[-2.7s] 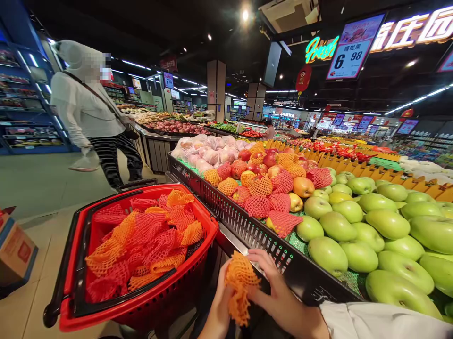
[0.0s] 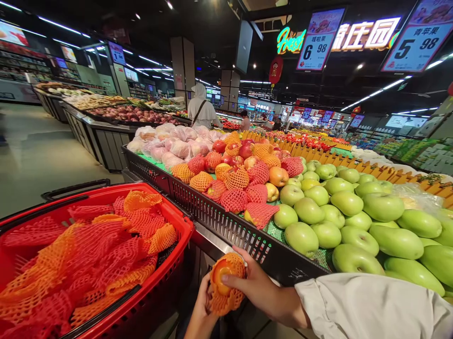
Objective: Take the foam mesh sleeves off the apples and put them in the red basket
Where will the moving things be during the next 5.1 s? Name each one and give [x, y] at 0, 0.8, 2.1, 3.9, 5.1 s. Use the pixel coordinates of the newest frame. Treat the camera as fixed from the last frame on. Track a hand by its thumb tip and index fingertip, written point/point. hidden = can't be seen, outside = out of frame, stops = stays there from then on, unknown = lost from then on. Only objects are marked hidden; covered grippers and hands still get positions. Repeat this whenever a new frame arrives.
red-orange apple: [226, 280] [169, 174] hidden hidden hidden
orange foam mesh sleeve: [226, 285] [168, 171] hidden [204, 165] [204, 165]
left hand: [226, 297]/[219, 268] [181, 168]/[155, 171] [228, 158]/[229, 156] [204, 251]/[198, 253] [223, 273]/[216, 262]
right hand: [222, 278]/[231, 248] [225, 267]/[224, 279] [223, 273]/[222, 294] unknown

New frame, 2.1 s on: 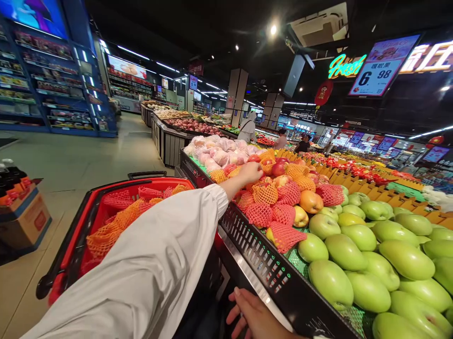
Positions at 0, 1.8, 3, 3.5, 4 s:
red apple: hidden hidden hidden [236, 295] [216, 281]
red foam mesh sleeve: hidden hidden [235, 299] [224, 307] [225, 310]
left hand: [261, 173]/[261, 171] [222, 256]/[215, 255] [236, 284]/[231, 270] [227, 289]/[236, 291] [222, 281]/[216, 267]

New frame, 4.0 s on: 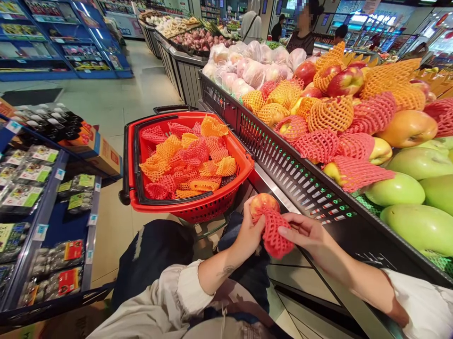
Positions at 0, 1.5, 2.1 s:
red apple: [263, 210] [283, 226] [282, 222]
red foam mesh sleeve: [275, 233] [283, 226] [285, 224]
left hand: [270, 211]/[259, 199] [268, 215]/[276, 203] [262, 212]/[264, 204]
right hand: [280, 225]/[278, 226] [277, 232]/[273, 211] [283, 218]/[278, 206]

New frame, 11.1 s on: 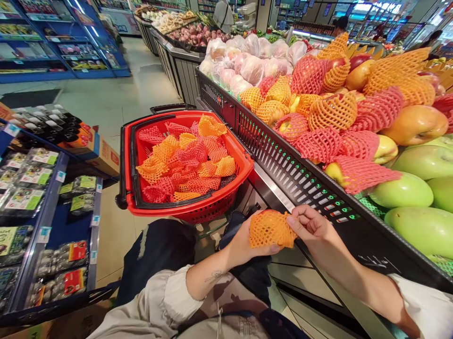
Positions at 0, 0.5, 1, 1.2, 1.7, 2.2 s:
red-yellow apple: [267, 231] [273, 233] [281, 232] [283, 235] [279, 234] [284, 226]
orange foam mesh sleeve: [271, 230] [268, 230] [279, 232] [280, 236] [277, 233] [284, 225]
left hand: [283, 252]/[280, 217] [284, 252]/[282, 224] [276, 238]/[274, 217] [270, 220]/[265, 223] [261, 212]/[262, 222] [269, 230]/[266, 228]
right hand: [286, 215]/[292, 222] [285, 213]/[277, 216] [275, 245]/[274, 222] [274, 248]/[274, 224] [271, 243]/[270, 221] [280, 222]/[275, 222]

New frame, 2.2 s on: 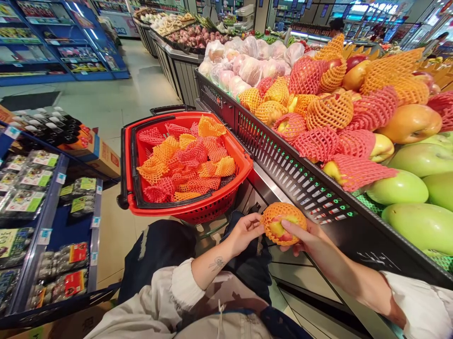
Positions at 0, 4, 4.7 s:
large yellow-orange apple: [411, 123] [286, 170] [271, 311]
left hand: [269, 229]/[265, 226] [280, 204]/[245, 129] [173, 300]/[185, 255]
right hand: [280, 220]/[274, 220] [286, 212]/[263, 207] [282, 308]/[261, 282]

